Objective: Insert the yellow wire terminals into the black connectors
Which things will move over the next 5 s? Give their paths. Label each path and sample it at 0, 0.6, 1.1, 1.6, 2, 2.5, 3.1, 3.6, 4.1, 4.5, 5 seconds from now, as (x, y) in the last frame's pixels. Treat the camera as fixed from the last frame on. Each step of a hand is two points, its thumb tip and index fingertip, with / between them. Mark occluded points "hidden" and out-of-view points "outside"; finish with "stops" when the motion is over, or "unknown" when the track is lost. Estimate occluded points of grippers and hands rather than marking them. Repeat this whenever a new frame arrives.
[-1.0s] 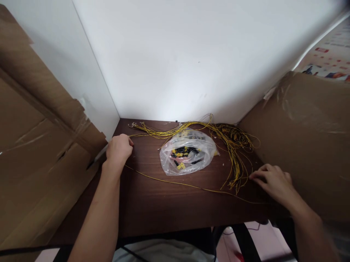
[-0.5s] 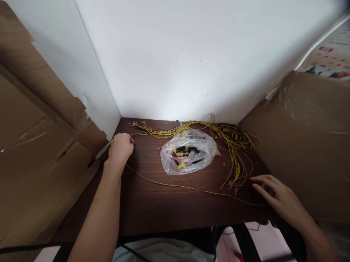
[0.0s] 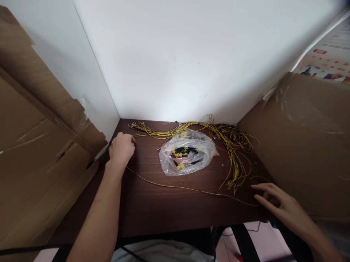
long yellow wire with black connector: (197, 191) (198, 191) (191, 202) (194, 203) stops
yellow and black wire with metal terminals: hidden hidden hidden (163, 145) (169, 141) (177, 144) (180, 146) stops
left hand: (133, 144)/(135, 142) (185, 191)/(191, 188) (176, 193)/(182, 200) (158, 148)/(160, 148) (164, 142)/(165, 145) (174, 148)/(176, 149) (180, 152)/(182, 154) (181, 153)/(184, 151) (179, 151)/(181, 152) (181, 152)/(186, 150) (173, 146)/(175, 150)
right hand: (256, 195)/(251, 189) (212, 196)/(206, 191) (199, 192)/(194, 192) (168, 154)/(166, 156) (175, 148)/(171, 147) (180, 142)/(177, 144) (181, 142)/(178, 142) (182, 142)/(178, 142) (184, 140)/(180, 141) (182, 141)/(178, 142) (188, 137)/(186, 138)

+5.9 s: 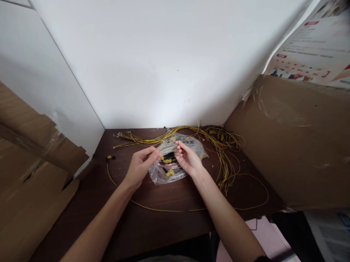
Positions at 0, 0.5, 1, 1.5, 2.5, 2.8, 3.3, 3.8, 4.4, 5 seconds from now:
yellow and black wire with metal terminals: (168, 148) (164, 148) (158, 150) (159, 148) (159, 148) (158, 148) (159, 146) (160, 147) (164, 150) (163, 153)
left hand: (160, 152)/(161, 160) (142, 142)/(141, 149) (124, 140)/(127, 148) (119, 140)/(122, 146) (111, 141)/(112, 144) (112, 140)/(114, 145) (121, 142)/(122, 146) (127, 144)/(127, 148) (135, 147)/(135, 131) (155, 156)/(159, 155)
right hand: (178, 142)/(178, 142) (184, 140)/(184, 139) (197, 137)/(198, 136) (208, 132)/(210, 130) (234, 130)/(234, 127) (204, 141)/(201, 137) (192, 146)/(190, 146) (195, 147)/(194, 148) (172, 155)/(170, 157) (176, 157)/(173, 159)

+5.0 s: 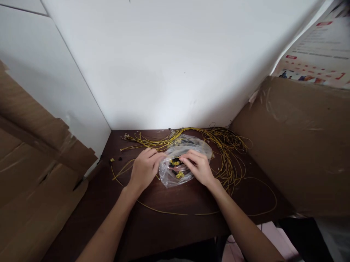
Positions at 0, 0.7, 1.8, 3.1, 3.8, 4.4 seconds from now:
yellow and black wire with metal terminals: (170, 155) (167, 151) (178, 156) (177, 153) (179, 160) (181, 160)
left hand: (162, 158)/(166, 156) (150, 151)/(152, 141) (171, 167)/(183, 163) (173, 158)/(175, 159) (180, 164)/(182, 164) (180, 165)/(182, 167)
right hand: (183, 159)/(179, 160) (191, 152)/(188, 155) (185, 156)/(183, 158) (188, 152)/(186, 150) (183, 157)/(181, 156) (187, 153)/(185, 153)

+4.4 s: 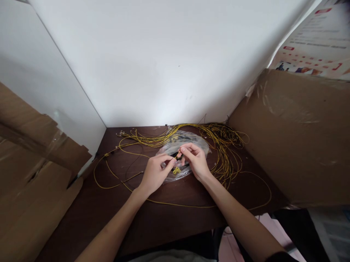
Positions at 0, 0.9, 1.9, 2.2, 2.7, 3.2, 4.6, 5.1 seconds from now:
left hand: (176, 161)/(178, 163) (175, 161)/(177, 162) (167, 156)/(171, 152) (169, 157)/(173, 155) (170, 157)/(173, 158) stops
right hand: (182, 149)/(180, 149) (181, 151)/(179, 150) (174, 158)/(172, 158) (173, 158)/(171, 159) stops

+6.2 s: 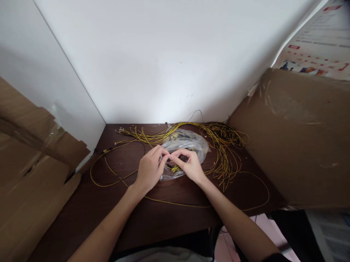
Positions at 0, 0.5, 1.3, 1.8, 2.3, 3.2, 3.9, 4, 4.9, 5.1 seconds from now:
yellow and black wire with metal terminals: (170, 155) (181, 152) (183, 158) (185, 152) (184, 150) (176, 157) stops
small black connector sleeve: hidden hidden hidden hidden (171, 165) (170, 154) (172, 157) stops
left hand: (168, 155)/(168, 159) (178, 166)/(178, 154) (170, 157)/(170, 162) (171, 168)/(174, 166) (170, 165)/(173, 165) (170, 157)/(174, 154) (170, 160)/(174, 158) stops
right hand: (171, 157)/(170, 160) (185, 145)/(185, 144) (198, 138)/(199, 141) (186, 146)/(188, 148) (185, 147)/(185, 150) (174, 157)/(177, 161) (177, 160)/(177, 163) (177, 160)/(177, 164) (173, 160)/(177, 159) (173, 159)/(176, 158)

